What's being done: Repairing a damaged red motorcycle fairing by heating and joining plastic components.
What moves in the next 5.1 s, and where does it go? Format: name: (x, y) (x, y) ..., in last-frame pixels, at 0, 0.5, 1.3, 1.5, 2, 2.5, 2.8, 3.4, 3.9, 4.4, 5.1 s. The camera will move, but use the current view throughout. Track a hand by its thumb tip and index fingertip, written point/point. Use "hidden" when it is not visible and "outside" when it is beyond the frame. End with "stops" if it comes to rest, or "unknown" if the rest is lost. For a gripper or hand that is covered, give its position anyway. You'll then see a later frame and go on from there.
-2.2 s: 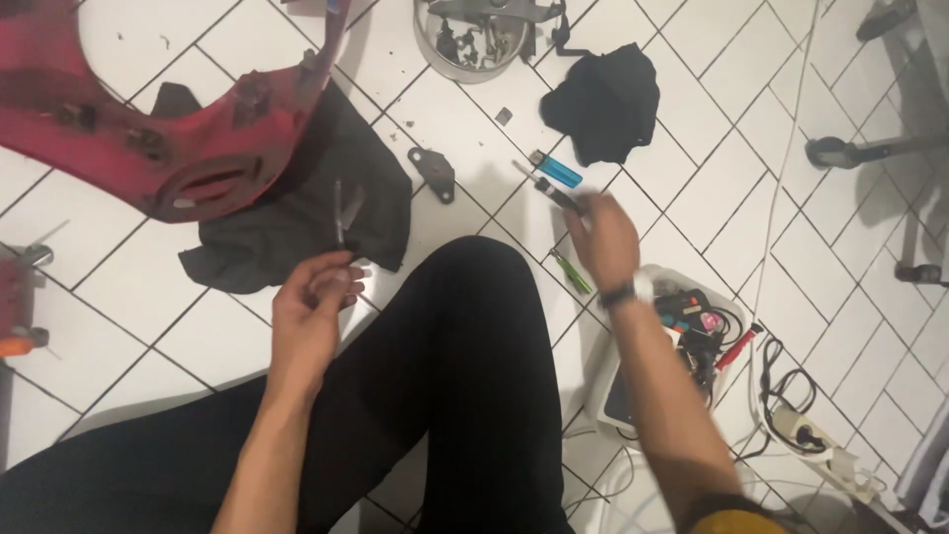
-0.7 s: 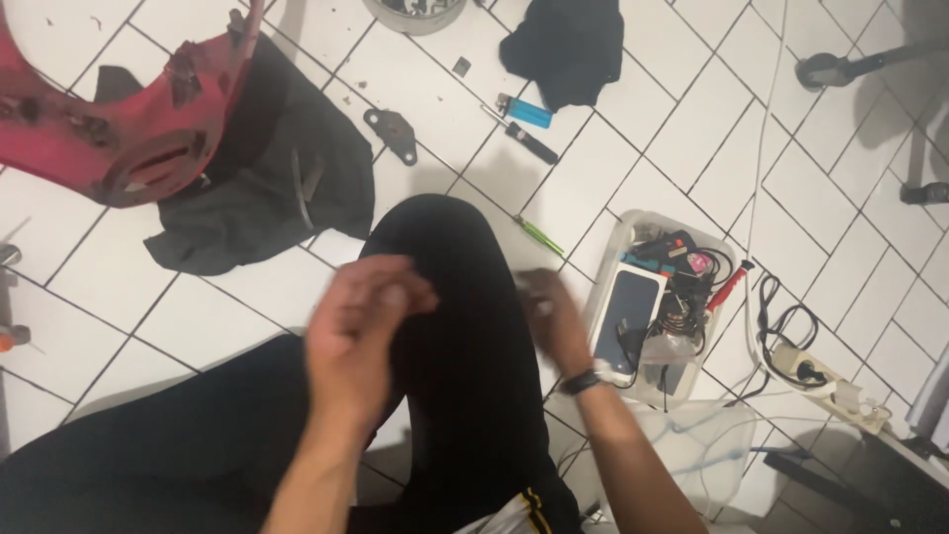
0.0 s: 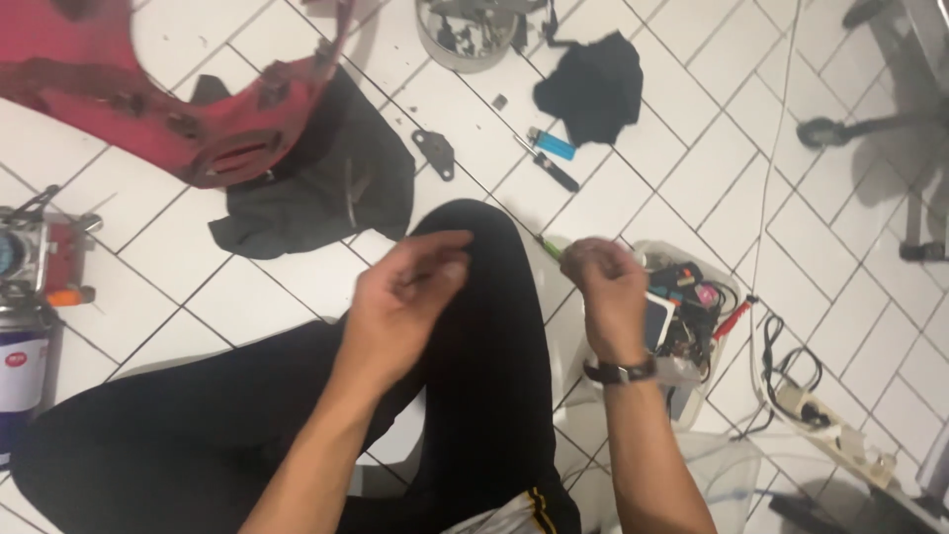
small dark plastic piece: hidden (434, 324) outside outside (262, 494) (221, 440) (230, 410) (231, 454) (238, 447) (210, 439) (229, 431)
left hand: (453, 267)/(459, 235) (402, 346)/(413, 310) outside outside outside/(270, 501) (211, 515)/(186, 479) (217, 488)/(184, 463) (243, 522)/(199, 497) (261, 531)/(250, 494) (182, 495)/(142, 485) (186, 498)/(185, 444)
right hand: (578, 258)/(573, 245) (471, 312)/(457, 318) (372, 497)/(372, 529) outside (310, 488)/(348, 486) (231, 422)/(282, 422) (239, 385)/(291, 394) (234, 431)/(288, 429) (260, 440)/(300, 421) (219, 439)/(262, 414) (290, 420)/(330, 452)

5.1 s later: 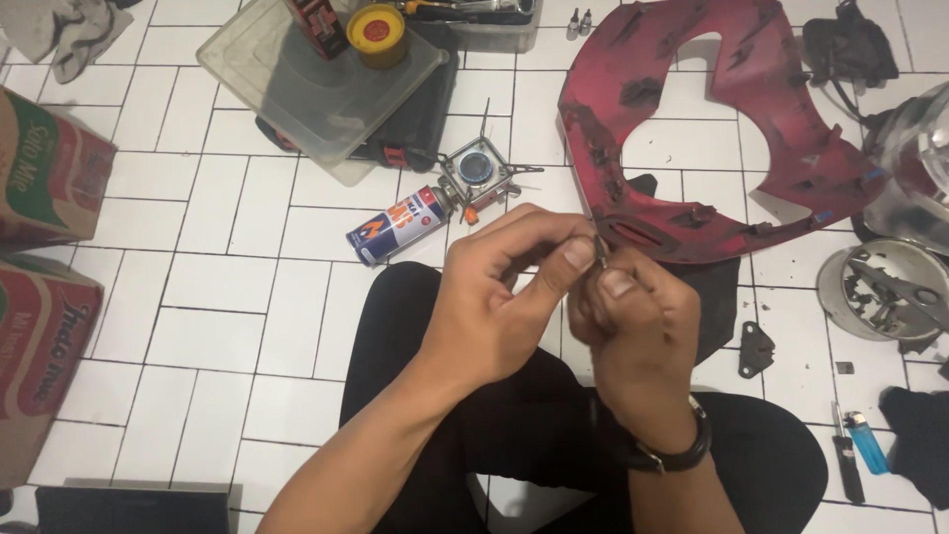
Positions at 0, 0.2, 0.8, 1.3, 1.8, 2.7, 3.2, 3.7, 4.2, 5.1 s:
small dark plastic piece: (601, 251) (590, 254) (575, 263) (585, 271) (583, 272) (564, 269) (560, 250) (558, 248) (547, 268) (544, 280)
left hand: (581, 250)/(588, 237) (580, 267)/(585, 248) (561, 261)/(563, 250) (576, 284)/(576, 263) (568, 281)/(575, 270) (549, 269)/(547, 256) (550, 268)/(552, 257) (551, 268)/(553, 252) (535, 269)/(545, 266) (526, 270)/(531, 260)
right hand: (615, 278)/(608, 321) (591, 275)/(591, 290) (560, 280)/(584, 288) (588, 284)/(593, 303) (602, 293)/(586, 339) (576, 287)/(554, 298) (570, 284)/(562, 284) (566, 279)/(565, 281) (549, 289)/(559, 279) (561, 292)/(542, 314)

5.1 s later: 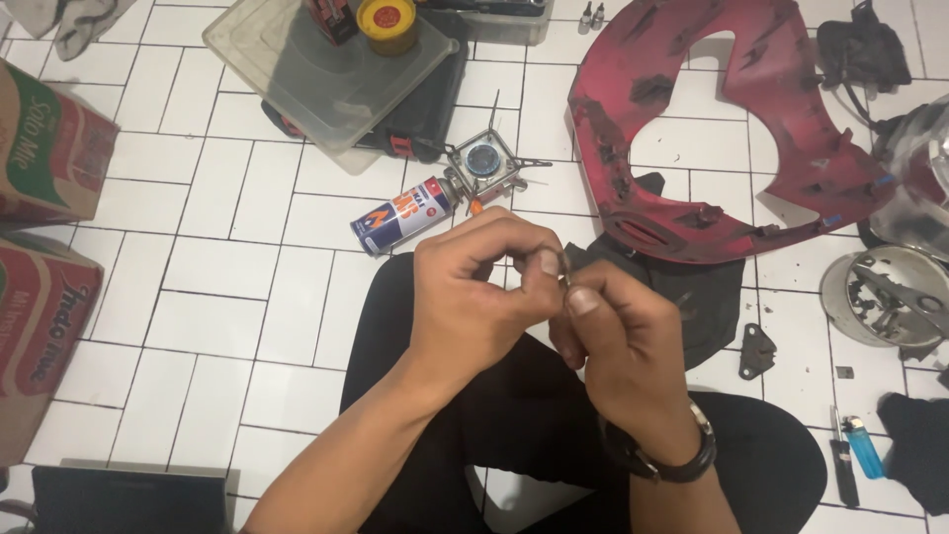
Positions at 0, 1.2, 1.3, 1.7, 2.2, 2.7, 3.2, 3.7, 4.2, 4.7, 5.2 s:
small dark plastic piece: (564, 276) (563, 265) (563, 266) (573, 278) (568, 272) (576, 268) (583, 266) (561, 271) (575, 272) (555, 262) (587, 301)
left hand: (546, 265)/(552, 256) (548, 255)/(553, 255) (547, 257)/(552, 262) (555, 262)/(561, 248) (556, 259)/(564, 256) (551, 253)/(558, 241) (566, 273)/(573, 253) (542, 256)/(557, 253) (549, 264)/(563, 256) (536, 266)/(553, 261) (571, 298)/(584, 304)
right hand: (578, 290)/(558, 311) (560, 290)/(573, 286) (562, 287)/(568, 288) (587, 292)/(565, 339) (580, 291)/(579, 289) (580, 292)/(602, 285) (593, 280)/(611, 265) (564, 282)/(581, 276) (589, 284)/(586, 272) (882, 445)/(885, 441) (825, 411)/(827, 400)

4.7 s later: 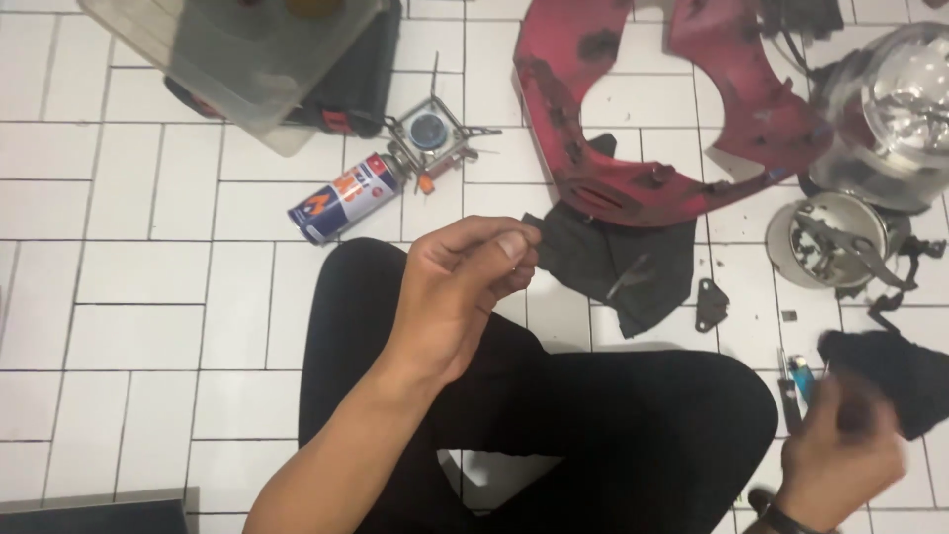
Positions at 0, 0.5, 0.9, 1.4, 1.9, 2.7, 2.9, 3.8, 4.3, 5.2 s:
red motorcycle fairing: (660, 104) (660, 104) (660, 104) (660, 104) (660, 104) (656, 146) (656, 140) (697, 150) (656, 139) (656, 144)
small dark plastic piece: (534, 237) (562, 270) (557, 282) (550, 288) (576, 282) (644, 265) (652, 264) (638, 235) (631, 223) (620, 219)
left hand: (513, 242)/(531, 236) (546, 268)/(558, 273) (551, 287)/(562, 291) (542, 294)/(549, 306) (569, 278)/(572, 283) (580, 193)/(570, 181) (577, 185)/(568, 167) (539, 236)/(535, 203) (541, 220)/(533, 195) (539, 222)/(534, 199)
right hand: (827, 394)/(829, 390) (784, 369)/(785, 358) (567, 298)/(565, 271) (556, 298)/(554, 280) (580, 287)/(580, 274) (651, 271)/(651, 265) (661, 268)/(656, 262) (633, 226)/(639, 201) (643, 231)/(639, 222) (625, 223)/(623, 218)

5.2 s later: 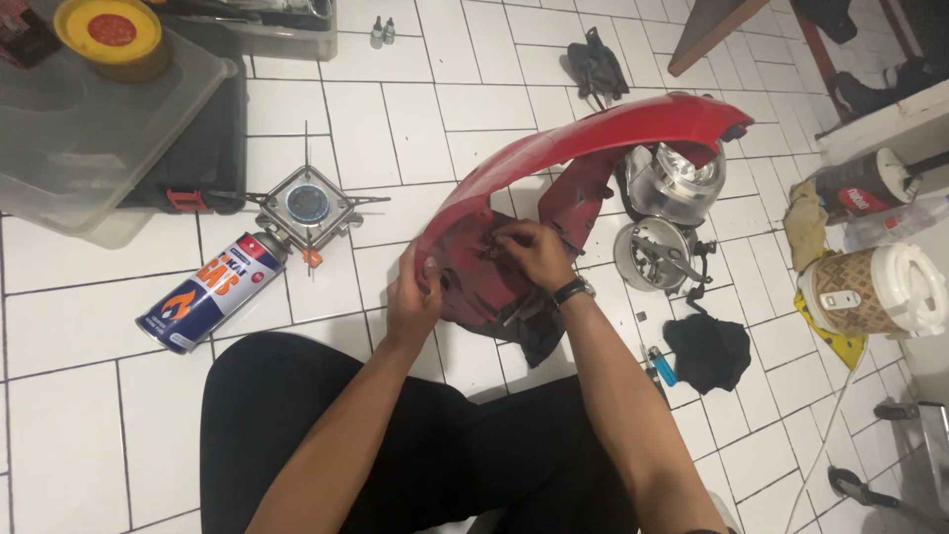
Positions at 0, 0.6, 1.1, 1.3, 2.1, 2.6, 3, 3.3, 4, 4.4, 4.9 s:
red motorcycle fairing: (556, 193) (557, 190) (559, 190) (560, 190) (562, 195) (551, 193) (563, 182) (551, 184) (527, 202) (528, 226) (483, 451)
curved metal tweezers: hidden hidden hidden hidden hidden (541, 286) (532, 283) (536, 278) hidden hidden (445, 197)
left hand: (432, 259)/(419, 235) (430, 259)/(418, 236) (431, 258)/(419, 236) (432, 260)/(420, 238) (429, 266)/(412, 243) (425, 264)/(408, 242) (431, 271)/(415, 244) (424, 263)/(409, 238) (449, 265)/(430, 241) (367, 396)/(404, 215) (428, 503)/(457, 457)
right hand: (502, 239)/(497, 233) (507, 253)/(488, 235) (503, 256)/(488, 240) (504, 261)/(488, 241) (494, 295)/(518, 304) (529, 308)/(520, 304) (518, 301)/(521, 297) (548, 293)/(547, 293) (582, 241)/(591, 249) (566, 206)/(572, 196) (451, 236)/(447, 219)

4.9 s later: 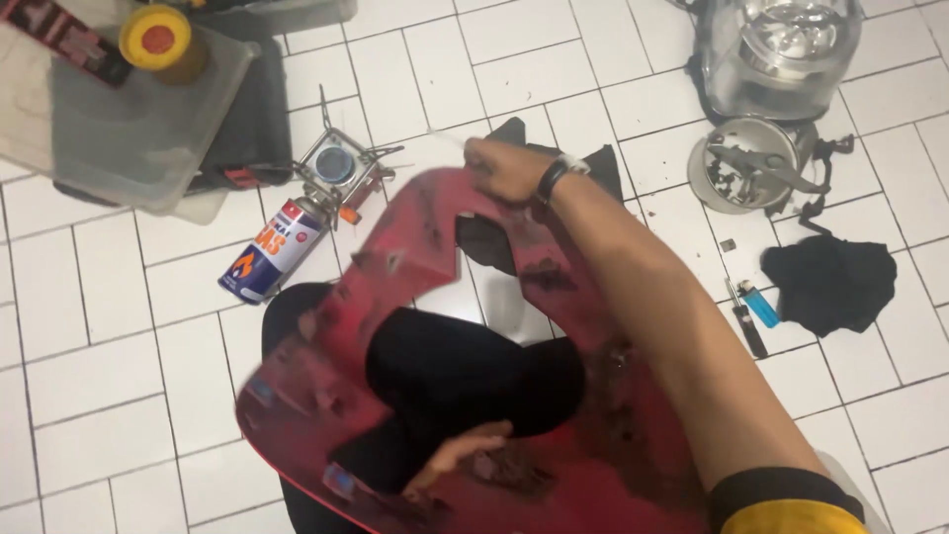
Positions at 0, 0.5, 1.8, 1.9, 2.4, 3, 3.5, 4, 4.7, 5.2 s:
red motorcycle fairing: (482, 363) (509, 317) (479, 270) (462, 269) (481, 271) (500, 314) (547, 292) (453, 262) (488, 286) (477, 281)
curved metal tweezers: (449, 141) (571, 129) (611, 175) (608, 174) (633, 186) hidden hidden hidden hidden (627, 148)
flat metal blade: hidden hidden hidden hidden hidden hidden hidden hidden (626, 174) (563, 195)
left hand: (460, 416)/(499, 386) (465, 447)/(522, 384) (417, 438)/(485, 369) (472, 413)/(486, 314) (518, 374)/(508, 330) (450, 392)/(473, 345) (494, 337)/(505, 299) (445, 369)/(438, 377) (540, 399)/(529, 336) (515, 395)/(516, 295)
right hand: (476, 181)/(474, 167) (562, 162)/(594, 146) (616, 190)/(612, 228) (615, 190)/(612, 226) (617, 219)/(622, 222) (552, 237)/(558, 234) (506, 209)/(514, 198) (498, 222)/(503, 216) (645, 192)/(650, 185) (590, 196)/(610, 189)

